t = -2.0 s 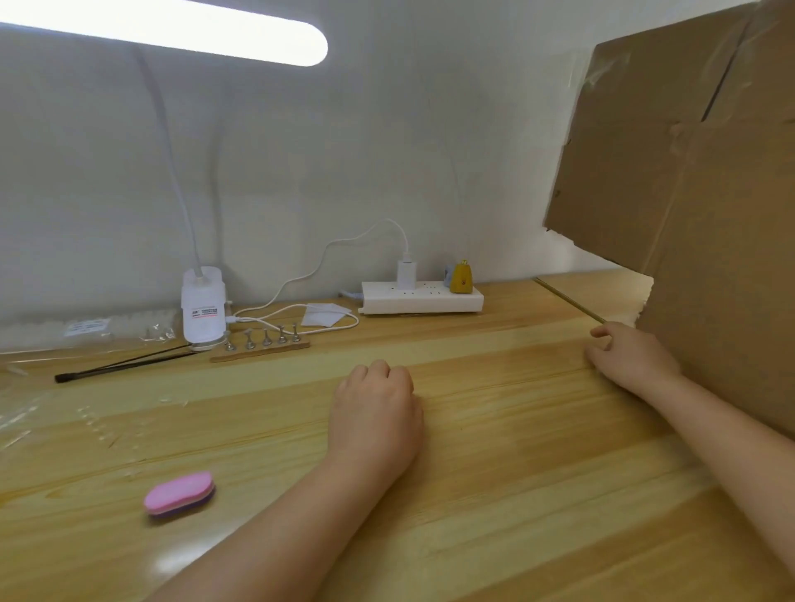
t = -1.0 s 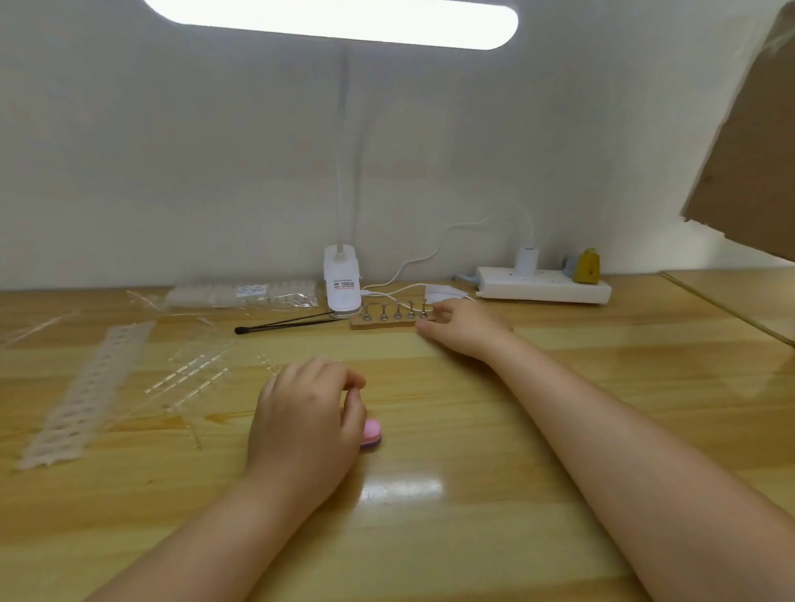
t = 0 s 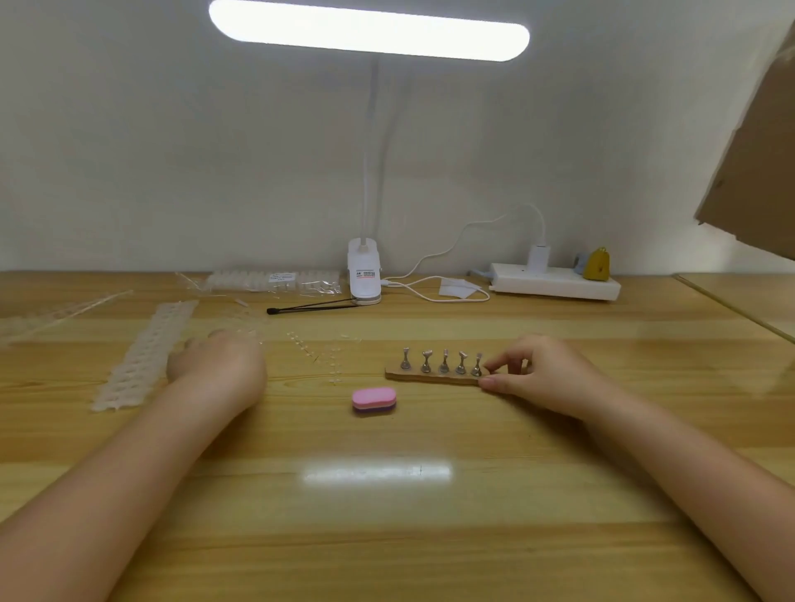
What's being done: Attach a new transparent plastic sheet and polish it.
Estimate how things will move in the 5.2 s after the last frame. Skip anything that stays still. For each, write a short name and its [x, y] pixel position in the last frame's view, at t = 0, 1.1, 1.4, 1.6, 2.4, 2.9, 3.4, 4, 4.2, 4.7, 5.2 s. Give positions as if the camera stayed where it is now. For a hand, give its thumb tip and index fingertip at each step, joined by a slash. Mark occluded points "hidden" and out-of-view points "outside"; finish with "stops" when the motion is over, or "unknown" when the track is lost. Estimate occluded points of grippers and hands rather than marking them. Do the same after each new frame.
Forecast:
pink oval nail buffer: [374, 398] [374, 398] [374, 398] [374, 398] [374, 398] [374, 398] [378, 399] [421, 369] [429, 379] [442, 373] [414, 370]
clear plastic strip of nail tips: [317, 355] [421, 365] [408, 348] [396, 356] [410, 350] [341, 330] [325, 350] stops
clear nail tip: hidden hidden hidden hidden hidden [451, 351] [449, 356] [440, 376] [440, 374] [438, 370] [437, 365]
left hand: [240, 358]/[239, 364] [399, 370]/[405, 356] [393, 346]/[393, 332] [390, 335]/[389, 346] [414, 381]/[414, 389] [351, 351]/[345, 358] [398, 393]/[383, 376] [398, 371]/[420, 356] [415, 387]/[438, 379] [433, 371]/[439, 354] [409, 369]/[419, 351]
right hand: [475, 381]/[479, 372] [446, 357]/[424, 358] [430, 378]/[425, 358] [419, 383]/[419, 383] [419, 383]/[425, 396] [452, 354]/[449, 361] [442, 366]/[443, 367] [439, 372]/[438, 380] [438, 371]/[438, 383] [447, 365]/[440, 370] [445, 366]/[436, 371]

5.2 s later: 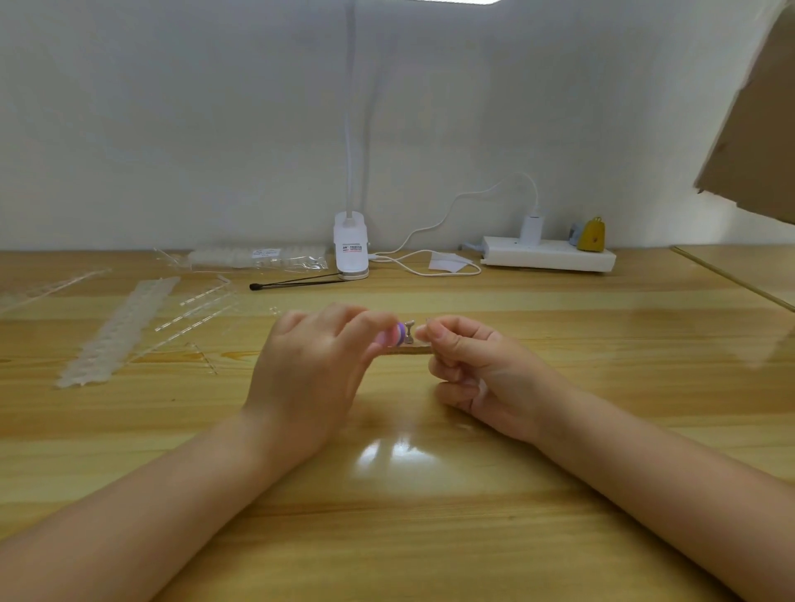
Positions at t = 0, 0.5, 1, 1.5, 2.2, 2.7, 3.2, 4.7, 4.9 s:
wooden nail tip stand: [417, 349] [417, 349] [417, 349] [417, 349] [417, 349] [417, 349] [411, 357] [397, 362] [397, 362]
pink oval nail buffer: [391, 334] [416, 343] [416, 343] [406, 338] [369, 383] stops
clear nail tip: [419, 333] [421, 338] [423, 344] [425, 349] [418, 348] [389, 344] [374, 336] [402, 344] [403, 348]
small metal nail holder peg: hidden hidden hidden hidden hidden hidden [454, 340] [407, 353] [408, 355]
left hand: [388, 336]/[399, 318] [404, 339]/[419, 319] [402, 335]/[427, 335] [389, 341]/[418, 335] [413, 364]/[402, 334] [410, 355]/[394, 337] [388, 346]/[373, 327] [416, 361]/[402, 335] [420, 368]/[404, 343]
right hand: [427, 333]/[418, 339] [426, 336]/[422, 340] [421, 336]/[419, 348] [419, 341]/[426, 356] [420, 331]/[417, 358] [435, 309]/[449, 344] [445, 350]/[453, 342] [409, 361]/[393, 346] [410, 362]/[394, 354]

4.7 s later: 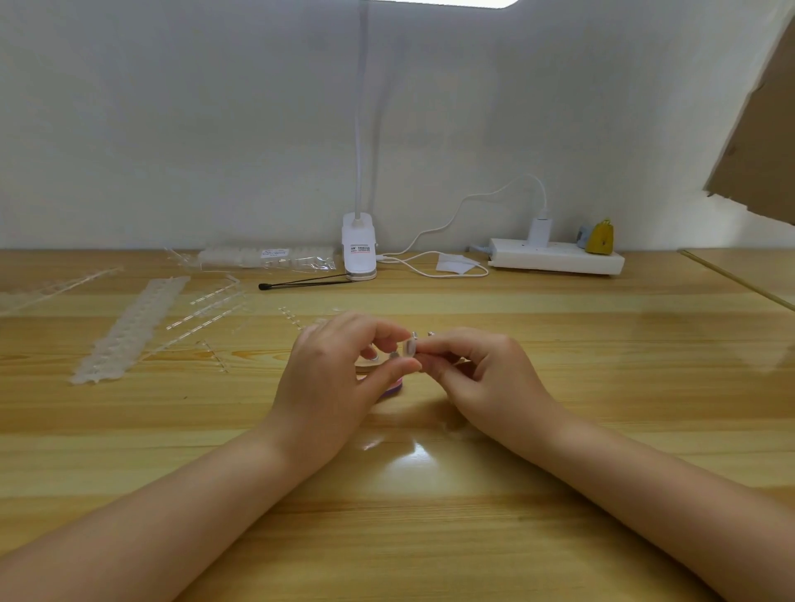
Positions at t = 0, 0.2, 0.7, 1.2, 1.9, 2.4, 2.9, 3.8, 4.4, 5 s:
pink oval nail buffer: [388, 386] [388, 386] [388, 386] [388, 386] [388, 386] [388, 386] [388, 386] [388, 386] [377, 378] [431, 347]
clear plastic strip of nail tips: [307, 317] [307, 317] [314, 322] [320, 326] [412, 326] [405, 311] [399, 317] [322, 331] [309, 319] [309, 319]
clear nail tip: [411, 345] [413, 349] [436, 320] [448, 334] hidden hidden hidden hidden hidden hidden
small metal nail holder peg: [416, 354] [417, 356] [439, 334] [449, 345] hidden hidden hidden hidden hidden hidden
left hand: [426, 362]/[412, 336] [430, 369]/[413, 344] [389, 312]/[369, 289] [324, 327]/[308, 340] [377, 340]/[391, 313] [388, 325]/[384, 319] [411, 347]/[411, 335] [318, 325]/[287, 307] [385, 340]/[373, 332] [423, 348]/[426, 328]
right hand: [418, 362]/[403, 347] [419, 363]/[403, 355] [437, 338]/[431, 334] [447, 342]/[447, 346] [440, 312]/[433, 339] [422, 333]/[410, 346] [417, 342]/[418, 350] [430, 337]/[427, 352] [434, 338]/[436, 343] [428, 344]/[426, 352]

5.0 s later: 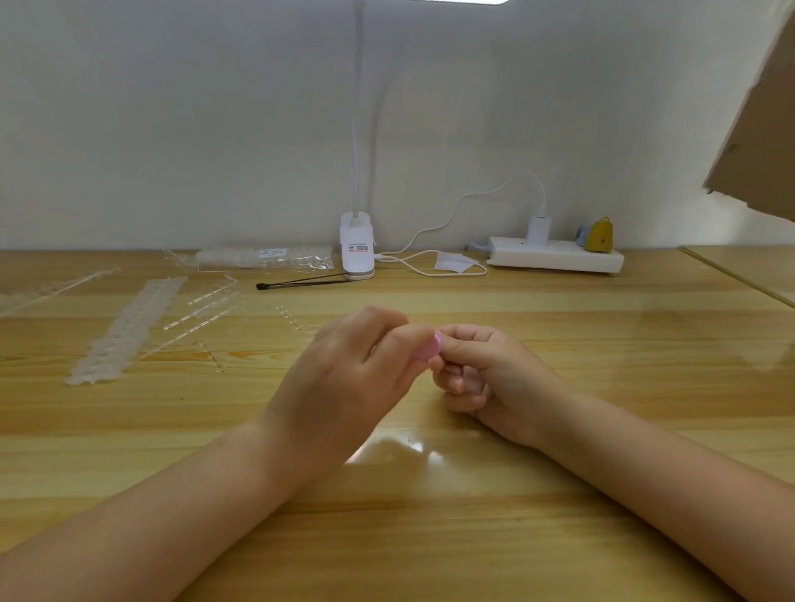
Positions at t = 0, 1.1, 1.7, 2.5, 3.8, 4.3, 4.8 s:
pink oval nail buffer: [425, 346] [451, 367] [462, 379] [409, 345] [399, 335] [463, 383] [412, 345]
clear nail tip: hidden hidden hidden [423, 353] [429, 339] [427, 345] [425, 351]
left hand: [420, 348]/[424, 327] [433, 363]/[445, 357] [442, 371]/[450, 366] [400, 336]/[406, 338] [396, 325]/[390, 336] [447, 370]/[440, 381] [407, 333]/[401, 343]
right hand: [426, 343]/[423, 352] [421, 374]/[437, 370] [424, 378]/[428, 371] [420, 360]/[438, 372] [422, 340]/[440, 353] [410, 358]/[430, 373] [419, 348]/[435, 369]

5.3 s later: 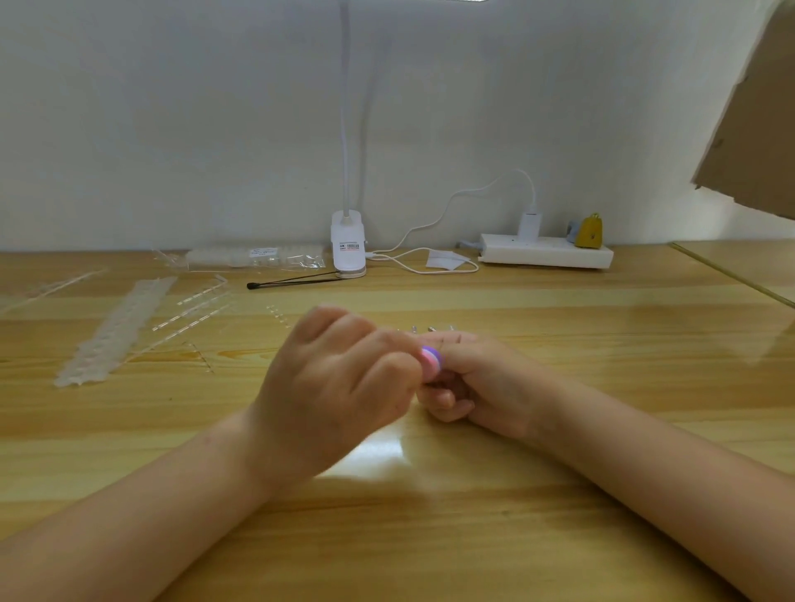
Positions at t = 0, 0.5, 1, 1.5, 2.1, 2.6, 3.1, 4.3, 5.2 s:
pink oval nail buffer: [427, 362] [368, 373] stops
clear nail tip: [417, 342] [421, 336] [413, 351] [354, 339] [363, 341] [401, 340] [397, 343] [400, 342] [444, 325]
small metal nail holder peg: hidden hidden hidden [433, 340] [441, 336] [407, 345] [405, 343] [407, 344] [443, 336]
left hand: [415, 352]/[410, 362] [401, 376]/[378, 348] [418, 368]/[420, 344] [354, 336]/[352, 320] [364, 337]/[361, 321] [399, 346]/[398, 324] [401, 349]/[401, 329] [404, 343]/[392, 370] [355, 314]/[371, 349]
right hand: [398, 359]/[414, 365] [420, 313]/[432, 349] [407, 318]/[395, 366] [433, 338]/[431, 344] [437, 329]/[441, 336] [406, 351]/[400, 347] [404, 356]/[398, 352] [411, 348]/[406, 346] [438, 331]/[446, 347]

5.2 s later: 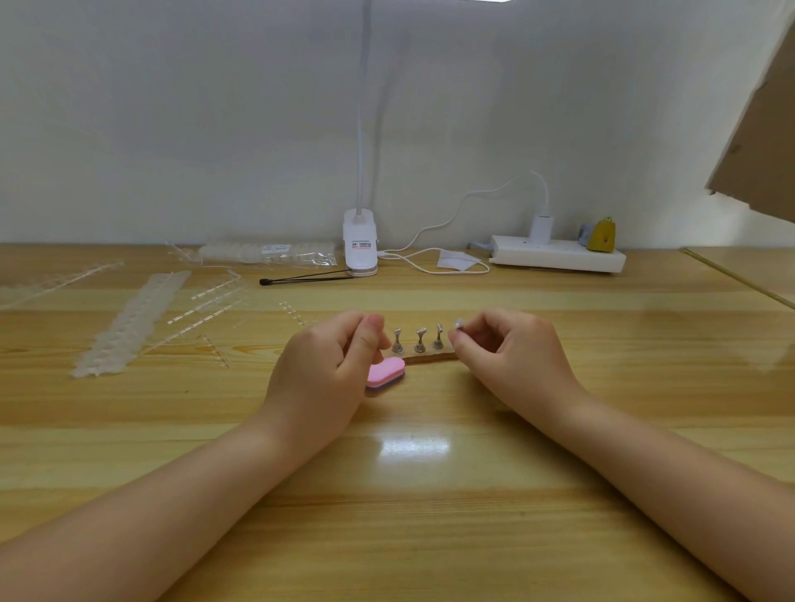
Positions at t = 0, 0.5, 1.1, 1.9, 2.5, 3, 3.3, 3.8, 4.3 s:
pink oval nail buffer: [384, 372] [384, 372] [384, 372] [384, 372] [384, 372] [384, 372] [389, 368] [437, 347] [426, 343]
clear plastic strip of nail tips: [311, 314] [311, 314] [334, 326] [401, 333] [334, 325] [312, 313] [312, 313] [312, 313] hidden
clear nail tip: hidden hidden hidden hidden [424, 339] [421, 340] [435, 327] hidden hidden
left hand: [373, 312]/[387, 347] [345, 316]/[328, 307] [331, 323]/[315, 294] [398, 348]/[409, 329] [339, 325]/[322, 289] [424, 345]/[415, 346] [407, 350]/[381, 363] [437, 344]/[422, 318] [403, 330]/[430, 305]
right hand: [452, 331]/[460, 347] [447, 339]/[454, 348] [430, 348]/[457, 381] [421, 334]/[425, 349] [422, 339]/[423, 343] [421, 327]/[417, 350] [432, 323]/[432, 344] [423, 337]/[445, 352] [426, 334]/[435, 351]

